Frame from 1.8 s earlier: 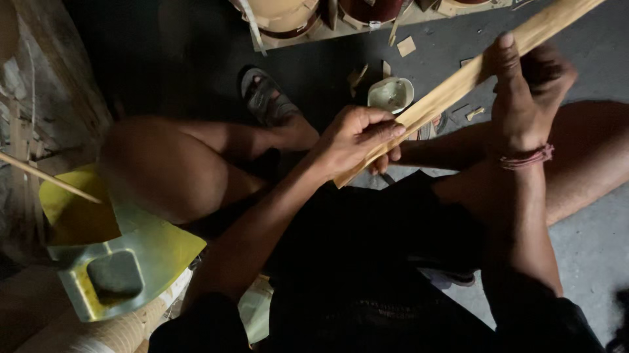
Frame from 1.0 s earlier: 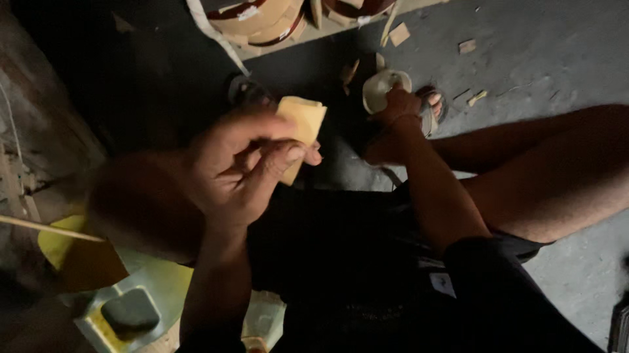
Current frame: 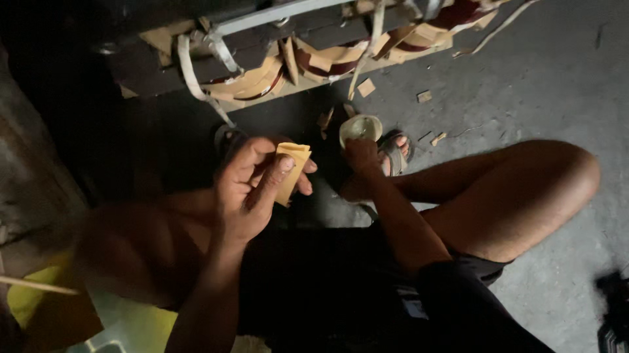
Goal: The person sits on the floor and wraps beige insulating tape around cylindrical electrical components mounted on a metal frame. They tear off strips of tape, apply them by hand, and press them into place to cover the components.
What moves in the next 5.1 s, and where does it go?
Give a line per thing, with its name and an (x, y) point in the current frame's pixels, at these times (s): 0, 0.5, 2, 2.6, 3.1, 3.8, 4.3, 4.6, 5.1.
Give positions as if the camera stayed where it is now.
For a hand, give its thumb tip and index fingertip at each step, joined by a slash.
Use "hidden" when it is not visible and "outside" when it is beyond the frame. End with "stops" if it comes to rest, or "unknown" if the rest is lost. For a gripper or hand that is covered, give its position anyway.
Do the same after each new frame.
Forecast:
beige insulating tape strip: (292, 169) (317, 171) hidden hidden (260, 199) (230, 147) (100, 108) (338, 89) (324, 116)
left hand: (288, 161)/(294, 153) (313, 171)/(325, 152) (217, 113)/(204, 81) (221, 138)/(216, 115) (226, 128)/(209, 119) (229, 119)/(199, 103) (210, 124)/(210, 102) (224, 126)/(234, 107) (219, 125)/(201, 104)
right hand: (337, 148)/(346, 142) (339, 166)/(354, 138) (272, 111)/(281, 102) (248, 117)/(267, 108) (237, 172)/(240, 159) (189, 122)/(232, 111) (215, 216)/(232, 186) (268, 135)/(267, 99) (264, 144)/(259, 125)

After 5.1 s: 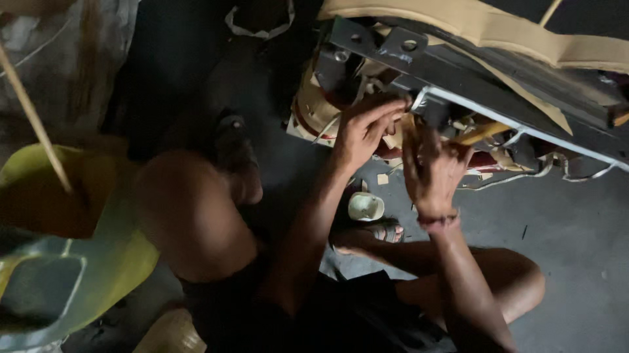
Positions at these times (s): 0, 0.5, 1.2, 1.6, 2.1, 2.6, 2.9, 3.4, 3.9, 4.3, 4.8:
beige insulating tape strip: (472, 136) (382, 159) (356, 73) (421, 136) (355, 52) (395, 81) (420, 98) (422, 72) (430, 63) (432, 52) (444, 61)
left hand: (389, 113)/(403, 95) (398, 121)/(399, 104) (391, 108)/(401, 101) (393, 117)/(400, 102) (395, 103)/(387, 100) (388, 119)/(392, 134) (400, 112)/(407, 104) (391, 111)/(397, 105) (397, 111)/(404, 109) (402, 107)/(408, 105) (389, 112)/(392, 111)
right hand: (409, 138)/(416, 126) (407, 136)/(397, 136) (400, 127)/(427, 105) (409, 147)/(405, 143) (433, 113)/(450, 106) (349, 209)/(355, 210) (349, 210)/(354, 202) (370, 181)/(374, 181) (506, 110)/(481, 114) (418, 93)/(426, 100) (456, 102)/(461, 100)

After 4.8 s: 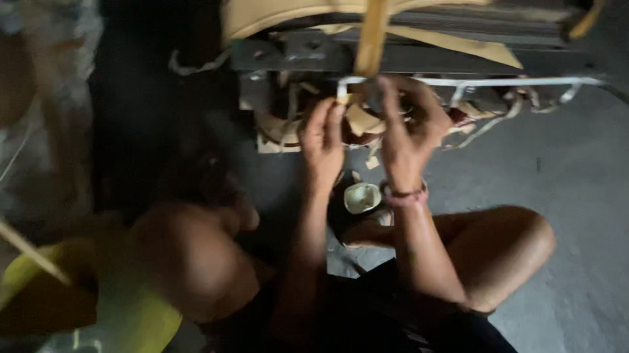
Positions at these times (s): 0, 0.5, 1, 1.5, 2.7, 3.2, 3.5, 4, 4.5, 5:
beige insulating tape strip: (371, 41) (362, 43) (350, 29) (342, 61) (339, 35) (340, 3) (340, 6) (340, 6) (341, 6) (411, 32)
left hand: (338, 109)/(342, 106) (330, 106)/(339, 101) (320, 108)/(326, 103) (316, 109)/(319, 97) (315, 101)/(320, 104) (314, 100)/(319, 100) (314, 98)/(319, 102) (314, 99)/(318, 103) (313, 103)/(318, 103) (339, 100)/(348, 93)
right hand: (390, 84)/(396, 79) (451, 106)/(453, 105) (495, 79)/(485, 76) (465, 122)/(456, 126) (470, 75)/(459, 89) (551, 79)/(561, 74) (484, 84)/(496, 75) (579, 84)/(583, 84) (535, 95)/(538, 97) (377, 117)/(394, 96)

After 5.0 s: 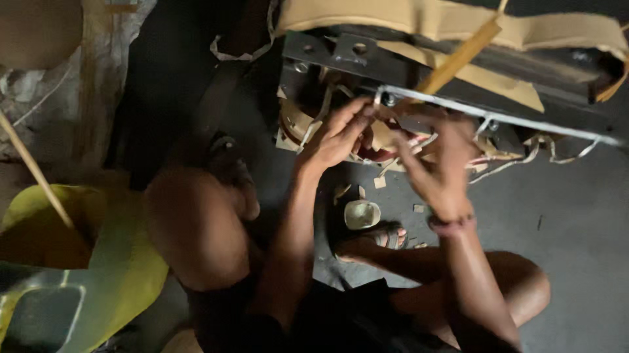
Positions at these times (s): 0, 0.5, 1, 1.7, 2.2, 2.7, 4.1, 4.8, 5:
beige insulating tape strip: (452, 65) (404, 108) (329, 35) (380, 55) (397, 53) (393, 87) (394, 95) (390, 76) (396, 90)
left hand: (366, 116)/(376, 111) (375, 119)/(375, 103) (363, 109)/(350, 102) (370, 100)/(378, 112) (393, 125)/(392, 98) (378, 99)/(375, 85) (371, 97)/(370, 74) (374, 81)/(375, 71) (376, 82)/(380, 83)
right hand: (402, 139)/(423, 122) (404, 118)/(396, 124) (358, 89)/(362, 75) (393, 129)/(389, 110) (402, 115)/(413, 94) (393, 72)/(410, 50) (406, 109)/(415, 97) (406, 72)/(426, 59) (437, 65)/(458, 51)

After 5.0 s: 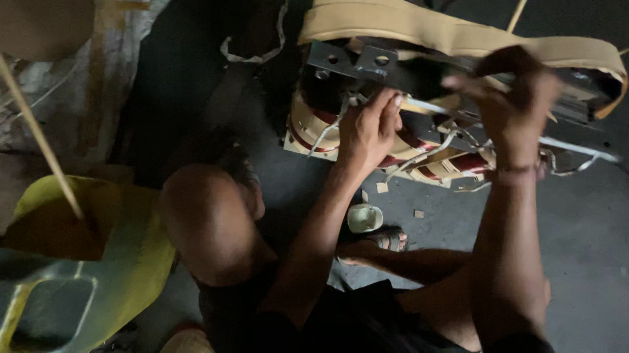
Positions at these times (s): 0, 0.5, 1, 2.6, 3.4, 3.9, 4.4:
beige insulating tape strip: (418, 106) (401, 110) (422, 117) (428, 117) (427, 111) (431, 116) (435, 122)
left hand: (399, 98)/(402, 98) (390, 96)/(400, 116) (402, 121)/(398, 90) (401, 114)/(415, 92) (420, 88)/(402, 87) unknown
right hand: (458, 86)/(477, 74) (406, 130)/(428, 118) (434, 120)/(425, 131) (435, 115)/(420, 122) (412, 110)/(412, 105) (385, 198)/(392, 196) (347, 229)/(365, 217)

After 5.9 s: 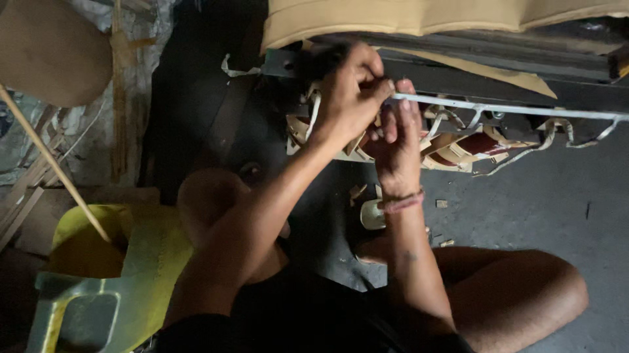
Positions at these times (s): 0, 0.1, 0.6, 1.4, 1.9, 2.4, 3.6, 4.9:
beige insulating tape strip: (391, 95) (390, 94) (383, 96) (365, 99) (353, 101) stops
beige insulating tape strip: (486, 72) (486, 72) (486, 72) (458, 66) (390, 190) (406, 233) (506, 244) (435, 232)
left hand: (393, 79)/(379, 70) (388, 81)/(378, 82) (370, 95)/(370, 87) (384, 92)/(351, 108) (476, 234)/(509, 226) (498, 290)/(516, 236) (454, 236)/(455, 232) (466, 222)/(471, 241)
right hand: (406, 101)/(400, 81) (400, 92)/(394, 80) (393, 98)/(377, 102) (485, 83)/(503, 56) (481, 264)/(496, 242) (523, 251)/(556, 251) (588, 236)/(602, 244) (510, 195)/(520, 205)

